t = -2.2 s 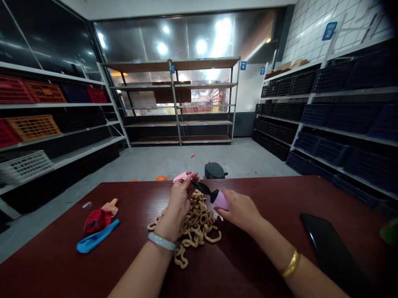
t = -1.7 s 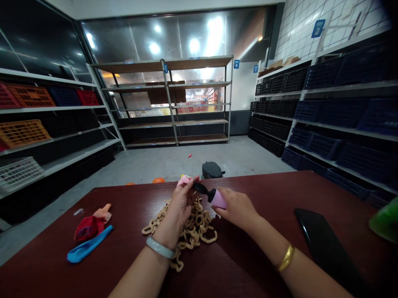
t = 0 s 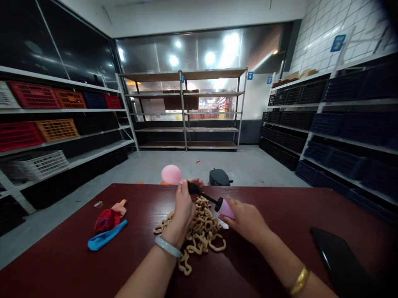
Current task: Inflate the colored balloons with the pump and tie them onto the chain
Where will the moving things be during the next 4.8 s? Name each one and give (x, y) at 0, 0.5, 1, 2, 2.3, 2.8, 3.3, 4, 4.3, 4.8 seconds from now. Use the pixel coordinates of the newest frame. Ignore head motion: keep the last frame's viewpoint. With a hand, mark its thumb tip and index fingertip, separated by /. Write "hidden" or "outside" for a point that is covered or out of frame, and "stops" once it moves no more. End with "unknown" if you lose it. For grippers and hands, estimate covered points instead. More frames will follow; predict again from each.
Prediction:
pink balloon: (172, 174) (174, 172) (148, 175) (139, 174) (168, 178) (173, 175) (148, 178) (155, 171) (135, 171) (174, 177)
left hand: (189, 179)/(189, 182) (194, 179)/(192, 184) (170, 176)/(170, 180) (165, 175)/(165, 179) (193, 184)/(192, 188) (196, 182)/(194, 187) (177, 179)/(176, 183) (184, 177)/(183, 183) (166, 173)/(166, 177) (202, 186)/(202, 192)
right hand: (223, 216)/(224, 198) (215, 218)/(217, 198) (218, 221)/(219, 202) (221, 221)/(227, 210) (224, 217)/(231, 208) (219, 218)/(227, 210) (223, 218)/(227, 209) (217, 219)/(223, 210) (220, 221)/(225, 213) (221, 219)/(225, 210)

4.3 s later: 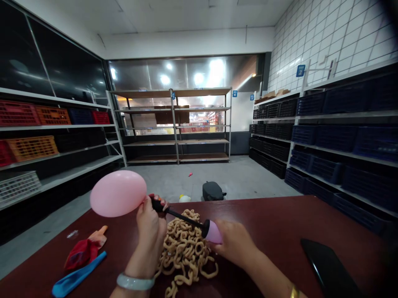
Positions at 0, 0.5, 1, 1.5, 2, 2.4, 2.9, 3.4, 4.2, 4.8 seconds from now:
pink balloon: (119, 193) (161, 197) (116, 198) (160, 200) (137, 195) (126, 201) (156, 199) (115, 198) (161, 194) (126, 199)
pink and black hand pump: (215, 233) (215, 230) (214, 231) (215, 231) (215, 231) (222, 227) (219, 231) stops
left hand: (153, 193)/(153, 197) (191, 205)/(191, 210) (155, 195)/(154, 200) (188, 206)/(187, 211) (168, 198)/(168, 202) (163, 198)/(162, 203) (191, 207)/(193, 212) (154, 196)/(154, 200) (189, 205)/(191, 211) (161, 198)/(162, 203)
right hand: (211, 242)/(217, 232) (212, 239)/(215, 228) (211, 242)/(217, 230) (214, 241)/(217, 227) (210, 241)/(218, 229) (217, 237)/(222, 225) (212, 241)/(220, 226) (212, 242)/(219, 227) (212, 241)/(219, 227) (214, 242)/(221, 230)

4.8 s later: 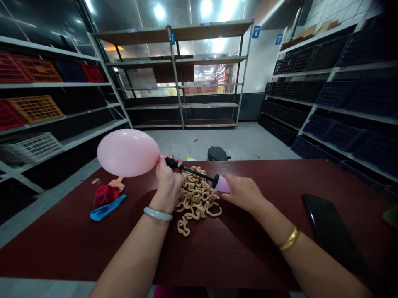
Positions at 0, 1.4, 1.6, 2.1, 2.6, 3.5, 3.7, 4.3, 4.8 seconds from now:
pink balloon: (128, 152) (152, 152) (159, 153) (110, 153) (151, 151) (111, 155) (122, 153) (151, 151) (106, 159)
pink and black hand pump: (224, 185) (223, 184) (221, 185) (220, 184) (222, 184) (218, 187) (222, 185) (218, 185) (216, 189)
left hand: (165, 153)/(166, 158) (189, 161)/(190, 165) (197, 164)/(197, 168) (157, 151)/(158, 156) (191, 160)/(191, 165) (153, 152)/(155, 157) (166, 153)/(167, 158) (192, 161)/(193, 165) (153, 154)/(154, 158)

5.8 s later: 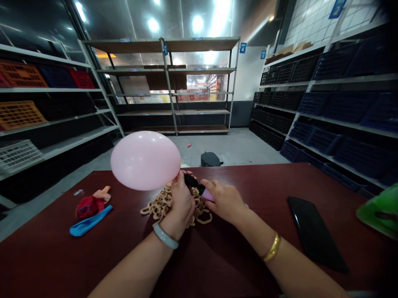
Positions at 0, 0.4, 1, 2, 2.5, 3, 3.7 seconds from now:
pink balloon: (146, 160) (129, 159) (168, 154) (189, 159) (206, 147) (222, 147) (192, 140)
pink and black hand pump: (209, 195) (216, 188) (246, 190) (248, 195) stops
left hand: (184, 171)/(185, 174) (162, 164)/(164, 167) (188, 168)/(192, 165) (210, 180)/(210, 174) (208, 179)/(205, 187) (216, 181)/(213, 189) (170, 159)/(169, 164)
right hand: (205, 200)/(201, 180) (213, 193)/(211, 177) (218, 180)/(218, 175) (209, 185)/(210, 183) (207, 186)/(206, 184) (219, 176)/(217, 182) (191, 174)/(191, 170)

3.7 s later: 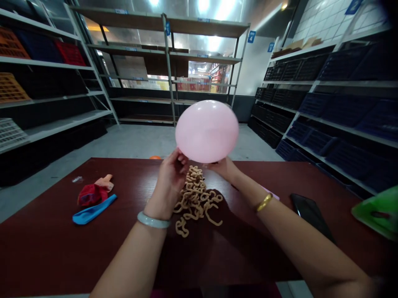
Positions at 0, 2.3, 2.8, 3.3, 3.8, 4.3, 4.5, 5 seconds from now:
pink balloon: (206, 132) (209, 139) (197, 135) (236, 141) (186, 131) (175, 127) (196, 136) (189, 133)
tan chain: (194, 198) (196, 201) (194, 204) (185, 191) (192, 203) (192, 203) (193, 202) (196, 202)
left hand: (183, 150)/(181, 155) (211, 168)/(208, 171) (206, 163)/(201, 162) (215, 172)/(213, 169) (195, 156)/(193, 161) (196, 160)/(197, 158) (196, 157)/(198, 156) (197, 163)/(199, 160)
right hand: (201, 166)/(202, 163) (204, 159)/(196, 153) (206, 169)/(208, 176) unknown

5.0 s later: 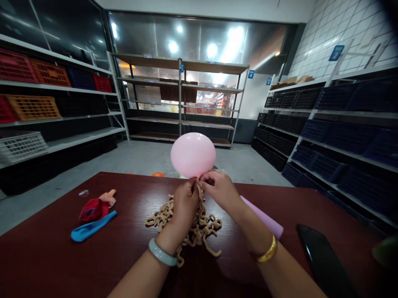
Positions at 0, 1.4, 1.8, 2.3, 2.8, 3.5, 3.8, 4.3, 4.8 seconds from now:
right hand: (202, 182)/(201, 183) (206, 177)/(206, 178) (205, 177)/(200, 175) (202, 180)/(201, 180) (206, 185)/(205, 185) (207, 179)/(205, 181) (206, 179)/(204, 179) stops

